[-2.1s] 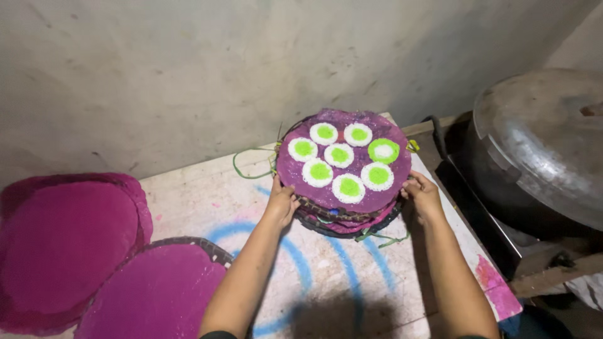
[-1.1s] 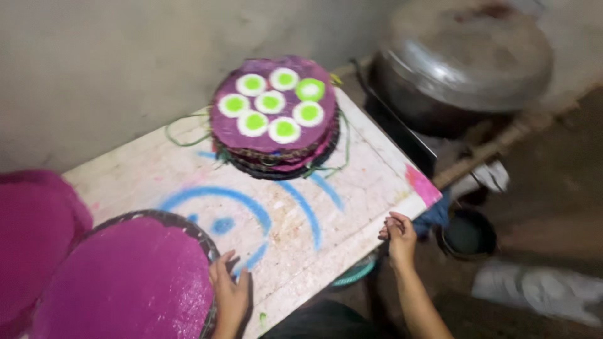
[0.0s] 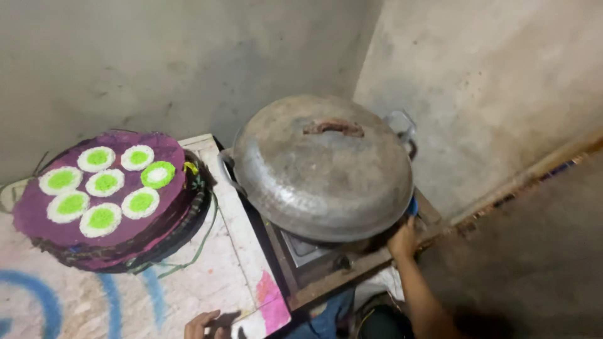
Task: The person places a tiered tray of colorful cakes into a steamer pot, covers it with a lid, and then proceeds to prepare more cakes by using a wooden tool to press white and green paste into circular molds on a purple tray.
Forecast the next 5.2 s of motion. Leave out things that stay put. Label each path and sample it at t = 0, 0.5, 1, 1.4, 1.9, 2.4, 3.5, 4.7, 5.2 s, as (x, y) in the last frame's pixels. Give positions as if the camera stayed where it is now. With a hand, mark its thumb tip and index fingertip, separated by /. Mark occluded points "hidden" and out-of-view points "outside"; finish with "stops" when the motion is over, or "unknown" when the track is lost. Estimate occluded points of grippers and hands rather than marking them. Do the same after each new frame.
large metal pot lid: (323, 166) (323, 166) (323, 166) (332, 179) (473, 76) (427, 140) hidden hidden (435, 139)
blue plastic dipper: (412, 205) (440, 264) hidden hidden hidden hidden hidden hidden hidden
left hand: (223, 317)/(216, 306) (233, 307)/(230, 295) (237, 258)/(232, 245) (329, 208)/(328, 190) (206, 334)/(191, 333) (245, 312)/(229, 305) (74, 316)/(65, 306) (83, 225)/(54, 233) (47, 187)/(58, 188)
right hand: (393, 229)/(397, 214) (424, 277)/(425, 273) (442, 184)/(444, 173) (328, 136)/(327, 132) (511, 25)/(512, 7) (460, 120)/(450, 113) (260, 292)/(240, 287) (247, 284)/(247, 279) (269, 282)/(264, 277)

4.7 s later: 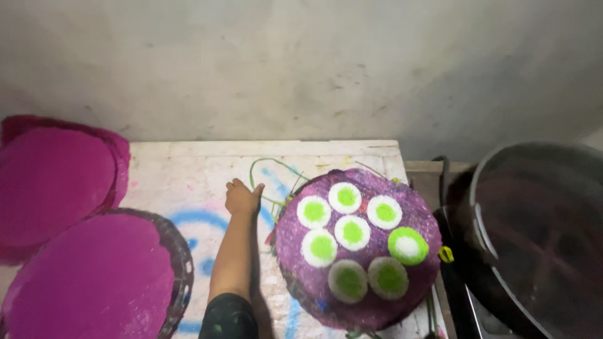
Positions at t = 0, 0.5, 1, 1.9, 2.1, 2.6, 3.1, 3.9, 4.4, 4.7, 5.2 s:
stack of purple-lined trays with green and white cakes: (356, 245) (356, 245) (378, 262) outside outside outside outside outside stops
left hand: (262, 187)/(239, 186) (259, 149)/(266, 153) (303, 149)/(312, 141) unknown
right hand: (409, 312)/(407, 306) (436, 322)/(429, 313) (449, 298)/(452, 296) outside outside outside outside outside outside outside outside

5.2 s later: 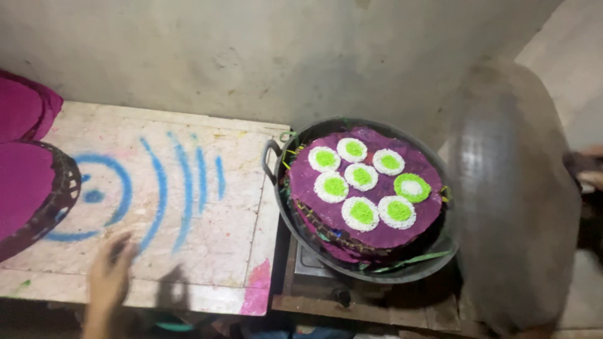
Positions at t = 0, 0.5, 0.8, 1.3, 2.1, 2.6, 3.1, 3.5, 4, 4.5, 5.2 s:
large metal pot lid: (514, 193) (374, 191) (373, 199) (369, 192) (267, 169) hidden hidden hidden hidden hidden hidden
round woven tray with purple liner: (26, 196) (26, 196) (26, 196) (26, 196) (26, 196) (26, 196) (26, 196) (26, 196) (26, 196) (15, 204) outside
left hand: (136, 246)/(134, 234) (285, 223)/(263, 204) (296, 222)/(272, 206) (297, 217)/(272, 201) (113, 320)/(110, 299) outside outside outside outside outside outside
right hand: (557, 170)/(551, 163) (370, 148)/(368, 137) (367, 155)/(366, 146) (366, 149)/(365, 139) (218, 246)/(219, 235) (67, 278)/(63, 272) outside outside (10, 223)/(28, 211) (24, 219)/(45, 207) outside

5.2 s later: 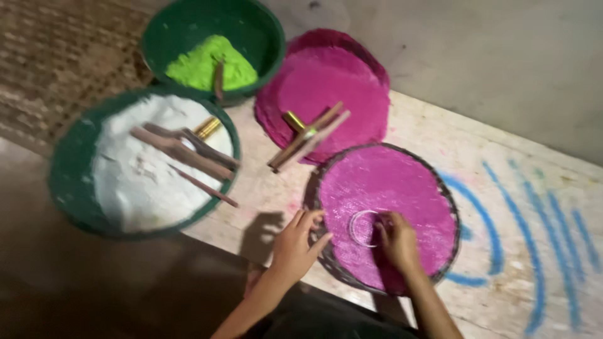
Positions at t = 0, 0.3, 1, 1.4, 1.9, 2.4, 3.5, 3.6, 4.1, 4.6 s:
wooden press with brass tube for white paste: (187, 151) (187, 151) (167, 196) (161, 230) (127, 176) (77, 184) (93, 191) (90, 191) (80, 192) (102, 172)
thin ring mold: (366, 229) (257, 184) (145, 103) (145, 103) hidden hidden hidden hidden hidden hidden
flat wooden spatula: (204, 186) (204, 186) (204, 186) (204, 186) (204, 186) (204, 186) (211, 178) (198, 165) (185, 176) (167, 190)
left hand: (326, 237)/(319, 213) (175, 205)/(165, 185) (173, 207)/(184, 191) (147, 237)/(166, 231) (71, 191)/(108, 181) (96, 197)/(90, 188) (105, 195)/(91, 181) (105, 197)/(90, 182) (96, 195)/(88, 183) (103, 181)/(78, 162)
right hand: (379, 222)/(383, 212) (258, 181)/(261, 154) (166, 174)/(153, 150) (154, 237)/(177, 222) (172, 82)/(135, 82) (155, 220)/(146, 216) (200, 180)/(204, 169) (205, 172)/(209, 165) (153, 187)/(139, 187) (187, 175)/(162, 174)

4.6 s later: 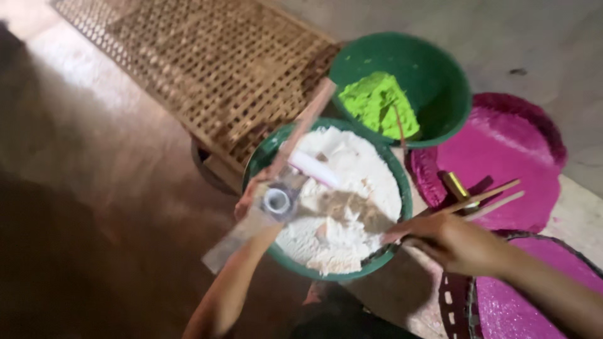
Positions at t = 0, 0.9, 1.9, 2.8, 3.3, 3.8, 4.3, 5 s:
wooden press with brass tube for white paste: (280, 186) (327, 189) (318, 182) (330, 187) (311, 155) (280, 136) (234, 161) outside
flat wooden spatula: (379, 252) (388, 205) (384, 207) (359, 209) (354, 224) (343, 219) (341, 226) (341, 226)
left hand: (291, 202)/(278, 178) (337, 193)/(344, 182) (329, 204)/(324, 171) (335, 197)/(332, 168) (321, 176)/(314, 147) (288, 157)/(274, 138) (258, 186)/(255, 181) outside
right hand: (406, 246)/(381, 235) (442, 222)/(424, 209) (444, 234)/(436, 226) (394, 224)/(387, 214) (371, 235)/(359, 210) (362, 241)/(349, 216) (349, 275)/(341, 263) outside

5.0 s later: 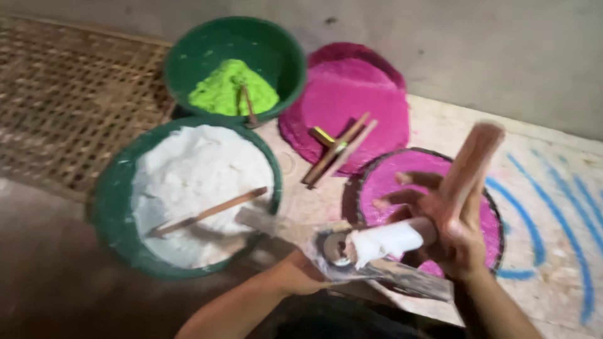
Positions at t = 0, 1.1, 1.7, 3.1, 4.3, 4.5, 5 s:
wooden press with brass tube for white paste: (377, 247) (485, 224) (523, 235) (443, 222) (448, 228) (483, 227) (571, 253)
thin ring mold: (285, 162) (299, 162) (411, 233) (419, 234) stops
left hand: (358, 276)/(366, 245) (321, 176)/(322, 159) (387, 229)/(389, 214) (375, 170)/(388, 172) (387, 175)/(407, 176) (416, 183)/(433, 179) (379, 218)/(365, 195)
right hand: (445, 229)/(424, 178) (489, 289)/(476, 244) (509, 290)/(503, 246) (479, 244)/(474, 262) (479, 251)/(484, 280) (524, 254)/(510, 274) outside/(551, 269)

